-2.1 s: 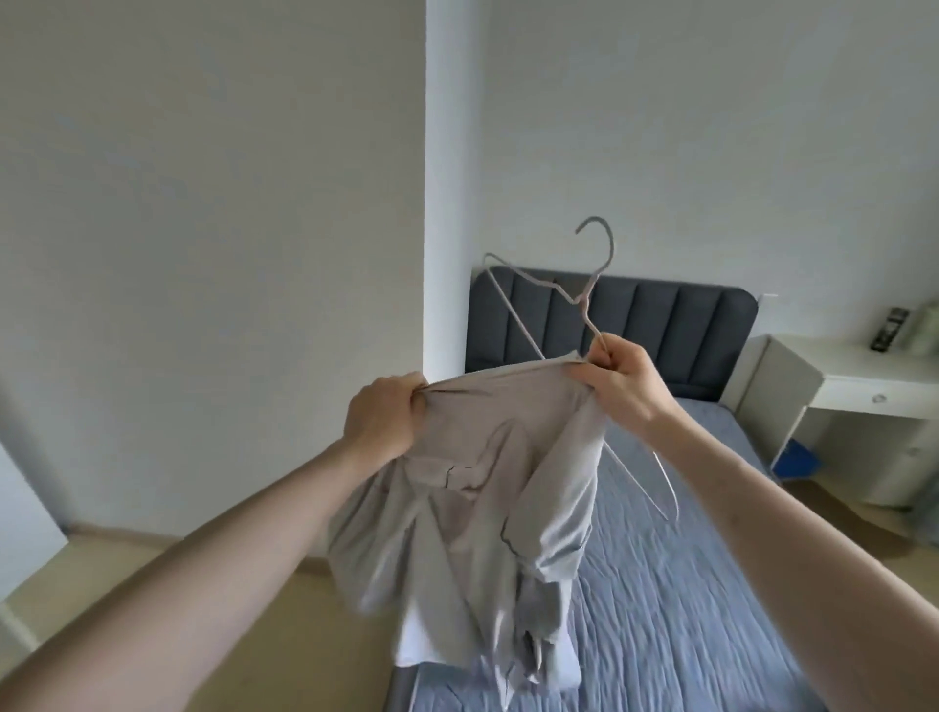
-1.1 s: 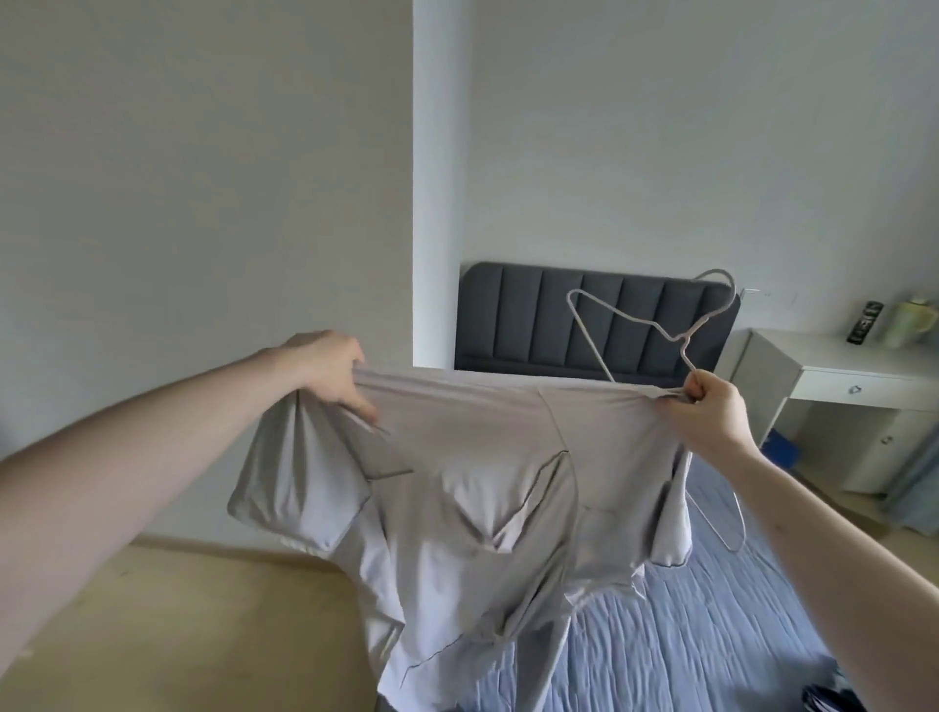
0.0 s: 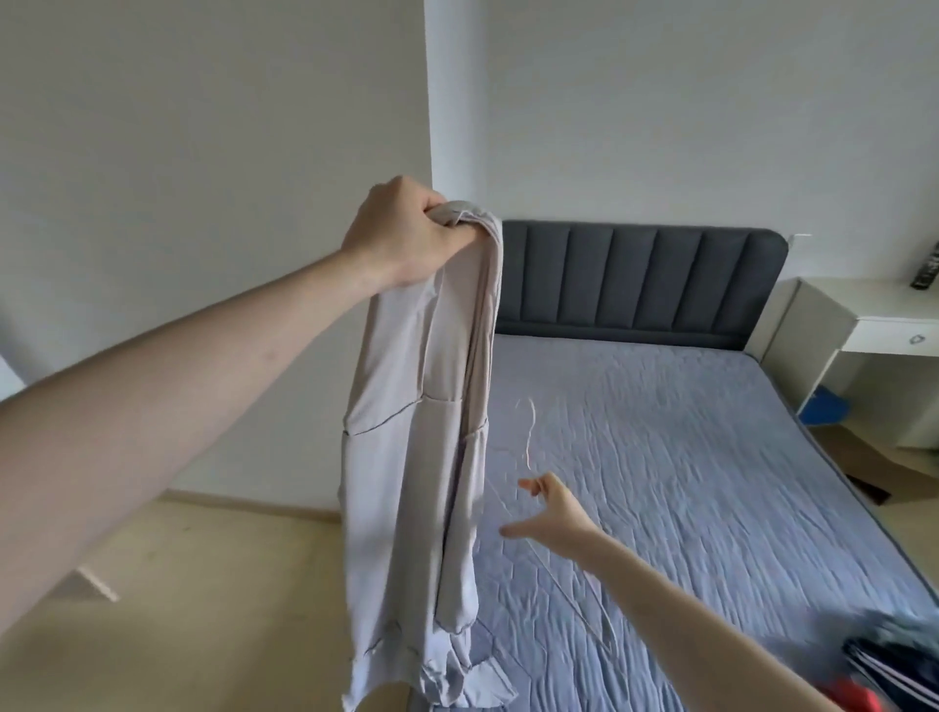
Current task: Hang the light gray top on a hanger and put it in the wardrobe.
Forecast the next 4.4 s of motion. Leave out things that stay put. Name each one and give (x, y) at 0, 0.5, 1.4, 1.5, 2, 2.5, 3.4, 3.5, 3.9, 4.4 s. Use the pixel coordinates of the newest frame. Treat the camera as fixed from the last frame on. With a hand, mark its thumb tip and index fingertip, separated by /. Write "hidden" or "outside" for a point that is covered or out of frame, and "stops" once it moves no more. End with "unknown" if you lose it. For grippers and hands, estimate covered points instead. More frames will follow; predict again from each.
light gray top: (418, 455) (396, 489) (539, 459) (544, 477) (477, 448) (390, 468) (367, 487) (355, 490) (328, 431) (369, 436)
pale pink wire hanger: (543, 529) (573, 461) (558, 335) (592, 423) (613, 457) (578, 412) (495, 433) (472, 420) (406, 353) (436, 290)
left hand: (476, 226)/(412, 239) (261, 264)/(216, 282) (492, 321)/(490, 334) (511, 309)/(507, 328) (467, 285)/(445, 312) (420, 274)/(416, 321) (240, 242)/(276, 239) (271, 263)/(311, 252) (329, 277)/(314, 300) (331, 310)/(308, 340)
right hand: (499, 530)/(526, 492) (582, 471)/(589, 464) (541, 364)/(576, 352) (543, 412)/(578, 396) (577, 447)/(606, 457) (516, 433)/(550, 422) (467, 418)/(485, 430) (430, 409)/(452, 418) (383, 325)/(387, 310) (403, 276)/(402, 276)

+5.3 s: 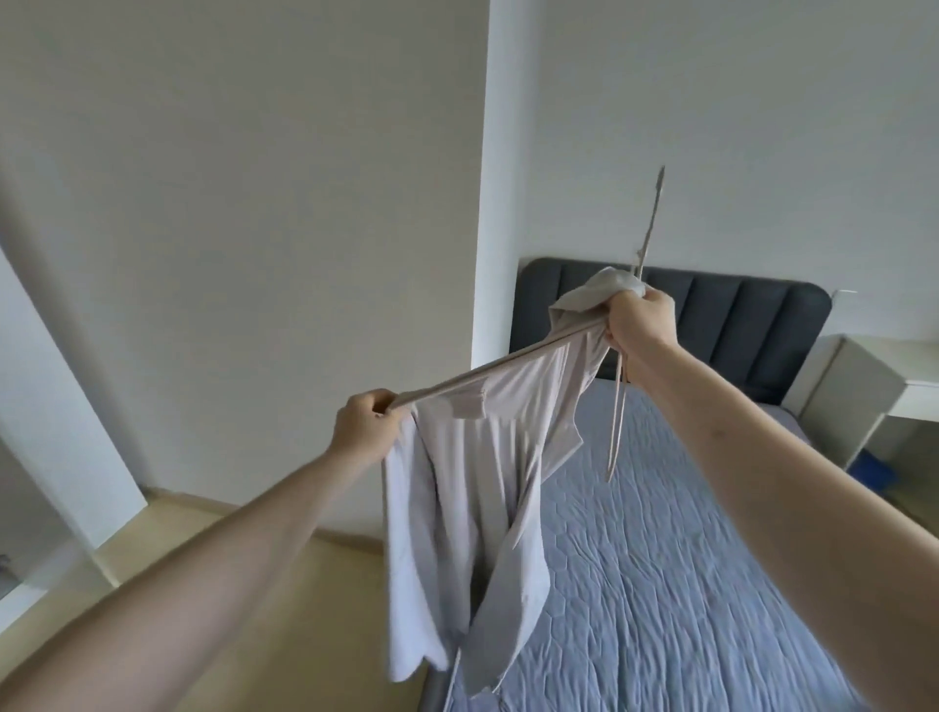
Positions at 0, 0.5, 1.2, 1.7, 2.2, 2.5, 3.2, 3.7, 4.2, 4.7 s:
light gray top: (477, 477) (445, 503) (373, 531) (350, 505) (393, 486) (415, 503) (346, 448) (175, 490) outside outside
pale pink wire hanger: (631, 323) (640, 375) (548, 463) (535, 428) (468, 457) (518, 451) (439, 358) (284, 318) outside outside
left hand: (407, 401)/(398, 422) (419, 372)/(419, 389) (405, 362)/(406, 383) (345, 343)/(353, 361) (419, 296)/(431, 318) (445, 423)/(406, 423) (332, 307)/(322, 300) (141, 280)/(109, 289) outside outside
right hand: (625, 313)/(599, 296) (593, 354)/(602, 358) (584, 414)/(567, 441) (577, 389)/(557, 419) (499, 439)/(486, 472) (544, 420)/(532, 457) (587, 398)/(547, 397) (276, 513)/(279, 506) (266, 322)/(254, 318) outside

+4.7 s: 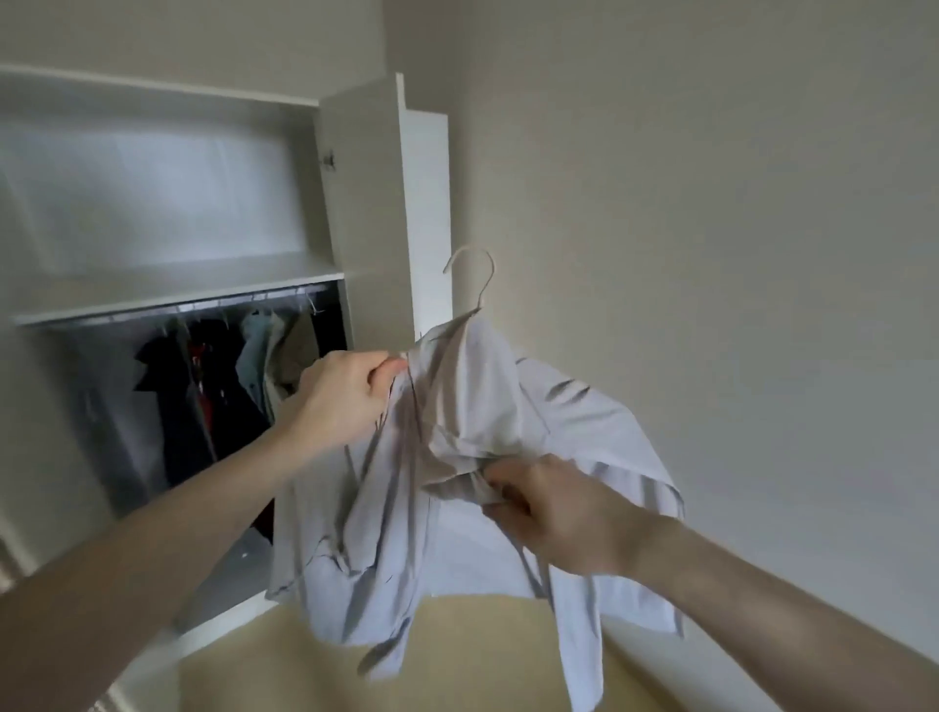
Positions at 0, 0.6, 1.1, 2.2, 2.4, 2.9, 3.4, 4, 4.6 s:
light gray top: (462, 499) (350, 412) (223, 383) (157, 353) (139, 363) (114, 373) (123, 374) (117, 387) (112, 367)
pale pink wire hanger: (477, 360) (350, 347) (238, 351) (156, 343) (144, 347) (161, 346) (132, 349) hidden hidden
left hand: (395, 359)/(367, 393) (280, 354)/(270, 380) (190, 363)/(186, 358) (96, 383)/(101, 373) (84, 361)/(96, 345) (67, 293)/(80, 283) (85, 297)/(85, 297) stops
right hand: (492, 506)/(512, 514) (419, 373)/(439, 389) (284, 383)/(297, 403) (174, 381)/(180, 378) (156, 380)/(160, 379) (161, 375)/(151, 384) (144, 360)/(136, 363) (133, 359)/(133, 368) (133, 373)/(135, 373)

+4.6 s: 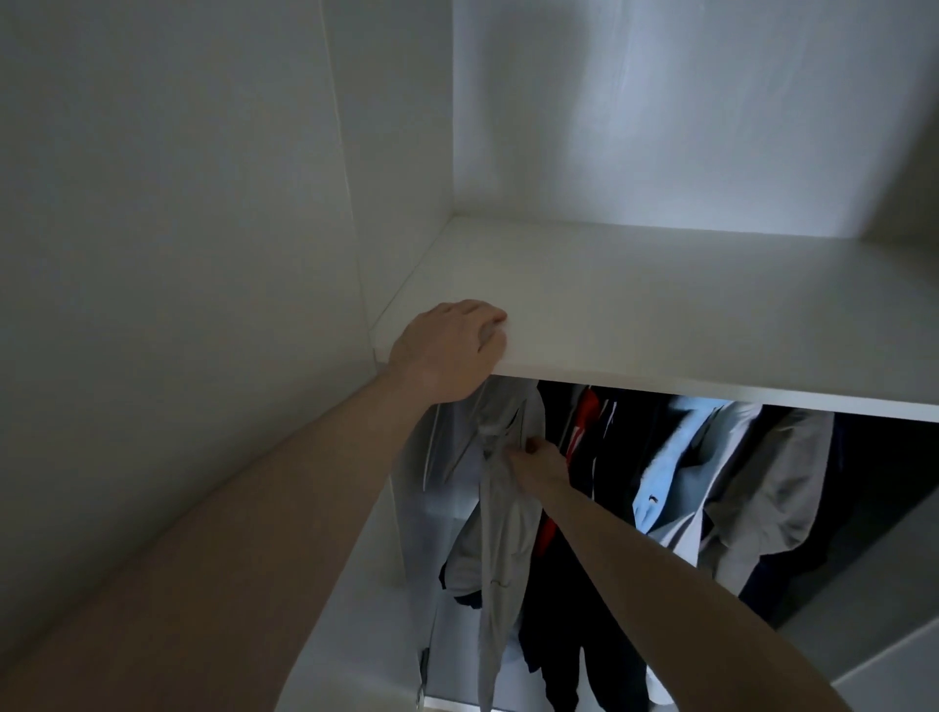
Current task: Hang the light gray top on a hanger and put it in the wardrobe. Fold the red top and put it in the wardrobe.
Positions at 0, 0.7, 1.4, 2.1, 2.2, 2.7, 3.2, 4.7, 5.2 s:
light gray top: (499, 529) (521, 470) hidden hidden hidden hidden hidden hidden hidden
left hand: (496, 328)/(498, 310) (606, 544)/(633, 523) unknown
right hand: (513, 448)/(518, 458) (678, 664)/(683, 619) unknown

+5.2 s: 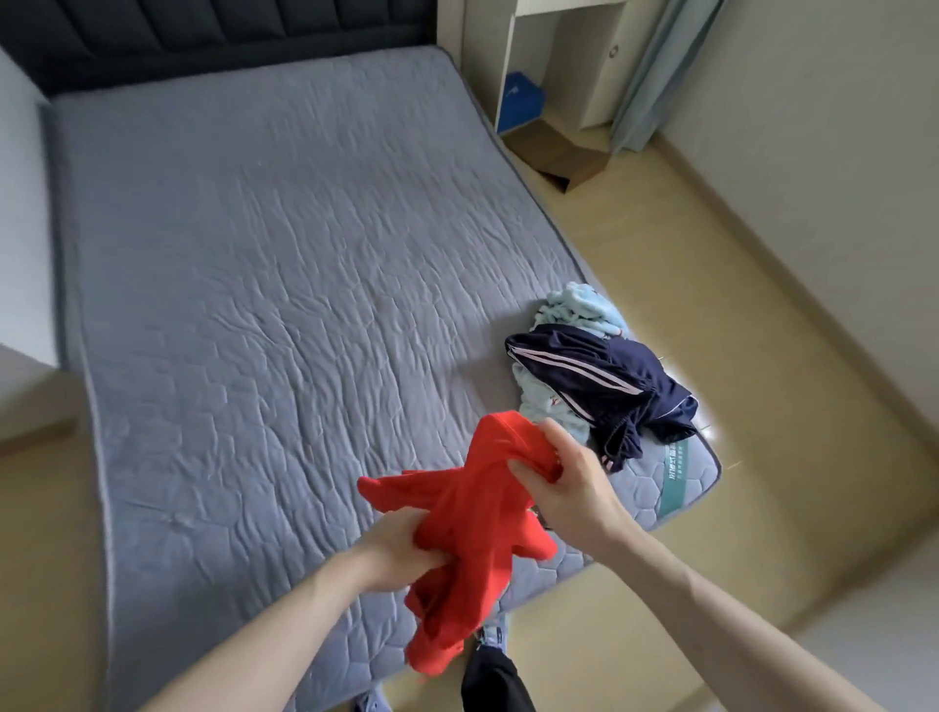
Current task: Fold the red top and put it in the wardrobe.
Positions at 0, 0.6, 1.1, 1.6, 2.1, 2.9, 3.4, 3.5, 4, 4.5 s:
red polo top: (472, 529) (271, 523) (220, 557) (287, 512) (100, 581) (120, 384) (307, 494) (324, 505) (349, 513) (344, 497)
left hand: (450, 559)/(458, 549) (129, 449)/(133, 455) (208, 549)/(203, 455) (158, 422)/(185, 437) (141, 526)/(115, 467) outside (282, 596)/(306, 575) (312, 631)/(332, 610) (276, 568)/(253, 584) (240, 597)/(235, 612)
right hand: (512, 463)/(540, 461) (424, 443)/(412, 440) (193, 442)/(206, 417) (280, 390)/(289, 284) (220, 434)/(233, 438) (302, 248)/(263, 215) (428, 505)/(402, 499) (442, 538)/(424, 532) (431, 517)/(451, 507) (463, 483)/(489, 475)

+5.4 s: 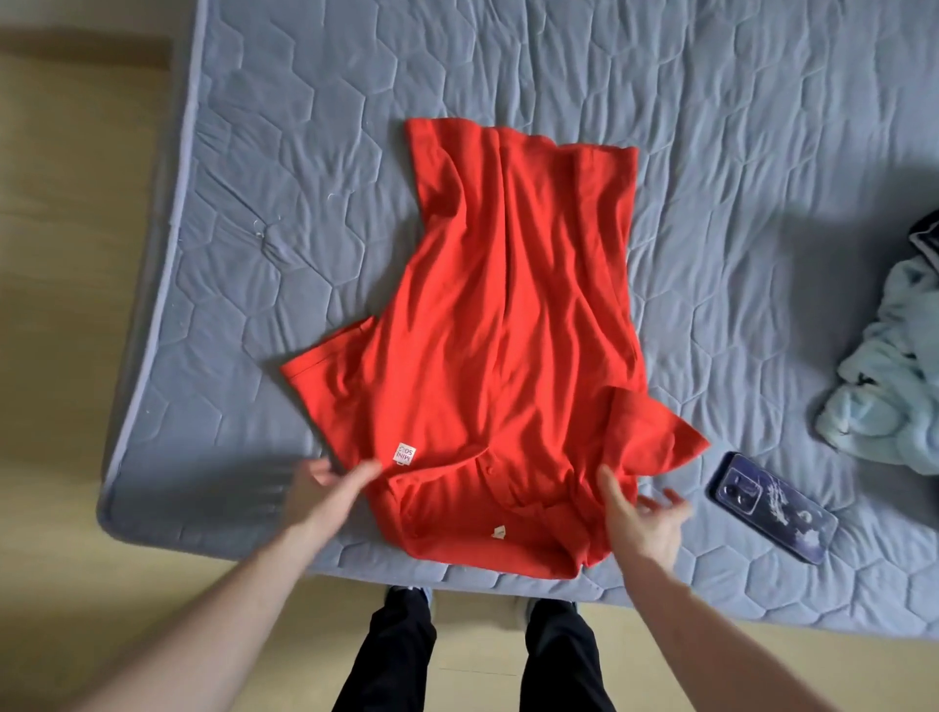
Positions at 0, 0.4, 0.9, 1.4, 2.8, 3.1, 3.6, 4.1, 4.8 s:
red polo top: (506, 360) (506, 361) (594, 353) (576, 361) (596, 368) (586, 376) (586, 361) (591, 384) (619, 250)
left hand: (384, 457)/(357, 473) (357, 355)/(344, 362) (692, 406)/(683, 413) (552, 511)/(538, 477) (624, 122)/(604, 126) (596, 248)/(578, 230) (535, 539)/(523, 536) (533, 556)/(522, 563) (593, 133)/(563, 142)
right hand: (600, 468)/(655, 494) (695, 436)/(693, 443) (773, 456)/(764, 459) (625, 437)/(636, 456) (670, 371)/(677, 379) (678, 389)/(696, 393) (615, 490)/(645, 507) (618, 523)/(623, 533) (710, 203)/(700, 237)

